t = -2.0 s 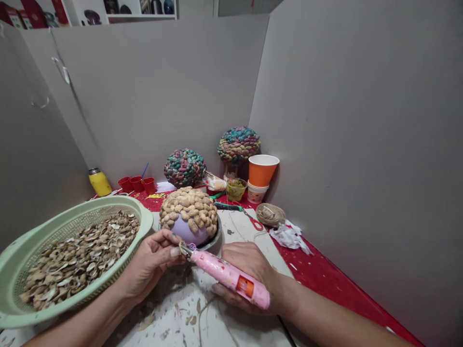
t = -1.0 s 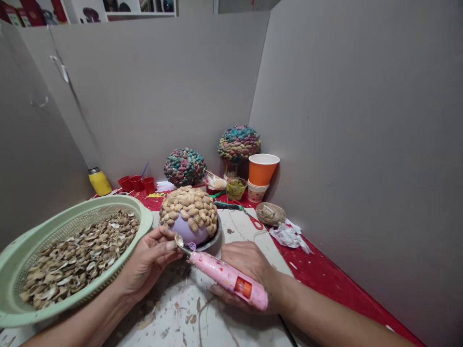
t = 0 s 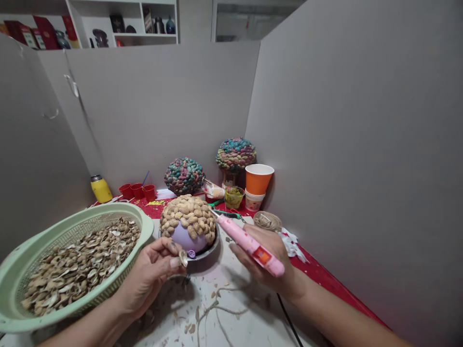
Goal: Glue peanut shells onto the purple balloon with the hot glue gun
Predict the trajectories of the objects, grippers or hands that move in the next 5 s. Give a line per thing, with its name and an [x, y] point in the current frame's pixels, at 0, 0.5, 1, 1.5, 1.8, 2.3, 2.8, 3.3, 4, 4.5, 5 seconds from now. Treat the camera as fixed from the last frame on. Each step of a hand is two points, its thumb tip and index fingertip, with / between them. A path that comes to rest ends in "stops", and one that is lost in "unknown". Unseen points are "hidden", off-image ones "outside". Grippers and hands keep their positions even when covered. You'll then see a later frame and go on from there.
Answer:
pink hot glue gun: [250, 245] [234, 232] [231, 245] stops
peanut shell half: [183, 257] [178, 251] [166, 240] [166, 235] [175, 229] [177, 229] hidden hidden hidden hidden hidden
left hand: [181, 259]/[176, 254] [177, 255]/[170, 255] [171, 246]/[164, 246] [169, 247]/[167, 243] [178, 239]/[177, 234] [176, 235]/[181, 232] [174, 251]/[185, 242] [175, 250]/[187, 243] [176, 239]/[178, 230] stops
right hand: [232, 243]/[240, 253] [237, 240]/[242, 236] [230, 232]/[232, 226] [182, 208]/[183, 192] stops

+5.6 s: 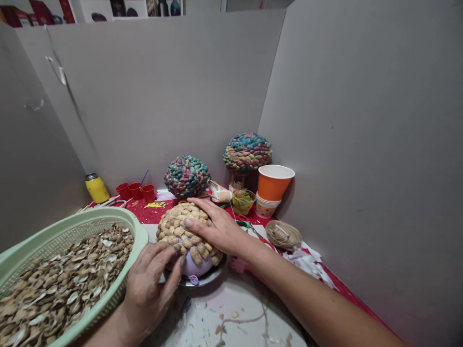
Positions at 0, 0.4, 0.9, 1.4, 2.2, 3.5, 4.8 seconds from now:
left hand: [174, 260]/[178, 252] [171, 265]/[169, 248] [176, 260]/[163, 229] [178, 254]/[166, 224] [177, 255]/[168, 224] [170, 260]/[164, 227] outside
right hand: [184, 221]/[186, 201] [185, 221]/[186, 201] [186, 222]/[185, 203] [186, 223]/[185, 204] [186, 223]/[185, 204] [188, 223]/[187, 204] [251, 270]/[250, 254]

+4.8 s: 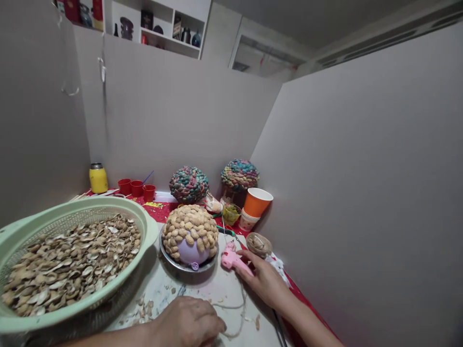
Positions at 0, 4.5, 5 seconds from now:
left hand: [219, 334]/[225, 334] [118, 228]/[117, 227] [128, 219]/[126, 219]

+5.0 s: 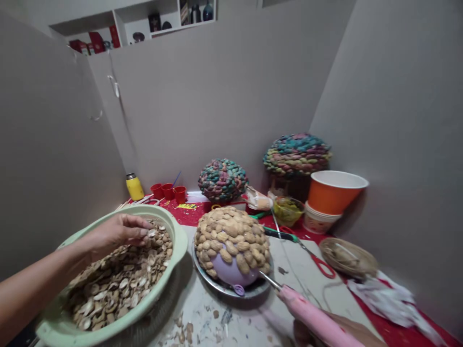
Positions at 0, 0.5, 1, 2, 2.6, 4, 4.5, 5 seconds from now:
pink hot glue gun: hidden [371, 330] [344, 336] [340, 329] [341, 331] [364, 340] outside outside
peanut shell half: [151, 232] [237, 303] [303, 343] [220, 261] hidden [233, 259] outside outside
left hand: [152, 232]/[153, 230] [237, 309]/[222, 283] outside/[278, 312] [215, 276]/[217, 263] [227, 259]/[233, 251] [236, 265]/[221, 250] outside/[293, 337] outside

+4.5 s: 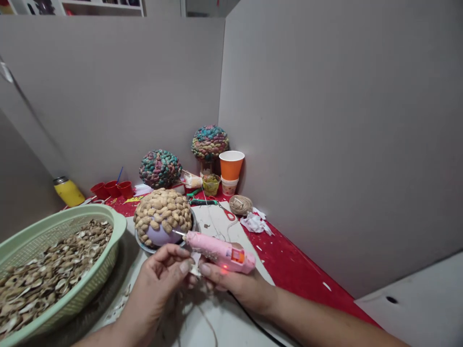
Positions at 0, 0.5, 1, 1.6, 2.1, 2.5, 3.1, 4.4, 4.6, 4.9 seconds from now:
pink hot glue gun: [219, 252] [228, 238] [220, 253] [217, 254] [218, 253] [212, 255] [210, 258] [225, 257] stops
peanut shell half: [195, 271] [201, 256] [194, 273] [197, 273] [195, 272] [195, 266] [196, 271] [185, 260] [191, 286] [193, 290]
left hand: [190, 264]/[188, 260] [194, 262]/[190, 268] [189, 260]/[194, 272] [194, 272]/[190, 270] [193, 270]/[189, 269] [195, 268]/[191, 265] [199, 274]/[191, 270] [181, 257]/[174, 245] [185, 260]/[176, 249] [192, 263]/[186, 259]
right hand: [201, 269]/[201, 275] [210, 253]/[213, 263] [202, 273]/[195, 269] [201, 271]/[191, 259] [202, 269]/[189, 252] [198, 272]/[195, 268] [205, 275]/[214, 277] [205, 266]/[202, 265] [207, 265]/[216, 273] [205, 267]/[194, 254]

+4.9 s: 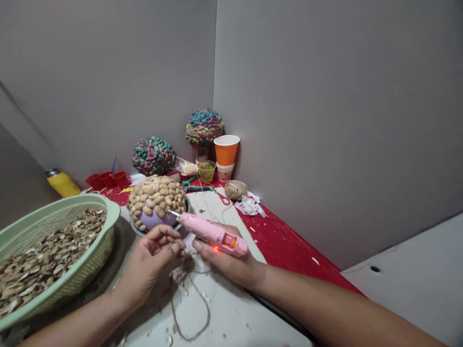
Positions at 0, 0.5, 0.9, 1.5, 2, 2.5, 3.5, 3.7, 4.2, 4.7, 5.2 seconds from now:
pink hot glue gun: [213, 234] [217, 229] [214, 229] [201, 241] [203, 246] [204, 245] [202, 259] [209, 243] [212, 243] [207, 247] [201, 253]
peanut shell half: [183, 267] [186, 273] [189, 276] [181, 258] [177, 268] [179, 271] [183, 275] [177, 260] [175, 252] [160, 244] [153, 242]
left hand: [183, 243]/[178, 240] [180, 291]/[188, 297] [190, 279]/[186, 281] [187, 261]/[179, 257] [182, 258]/[188, 254] [184, 266]/[187, 255] [187, 268]/[188, 256] [180, 253]/[179, 250] [176, 248]/[173, 245] [160, 246]/[151, 238] [155, 242]/[153, 239]
right hand: [195, 246]/[185, 235] [197, 236]/[195, 240] [195, 241]/[205, 248] [184, 258]/[191, 258] [183, 263]/[187, 264] [185, 264]/[191, 264] [189, 271]/[198, 266] [192, 248]/[204, 255] [192, 251]/[207, 257] [189, 257]/[208, 259] [187, 260]/[200, 265]

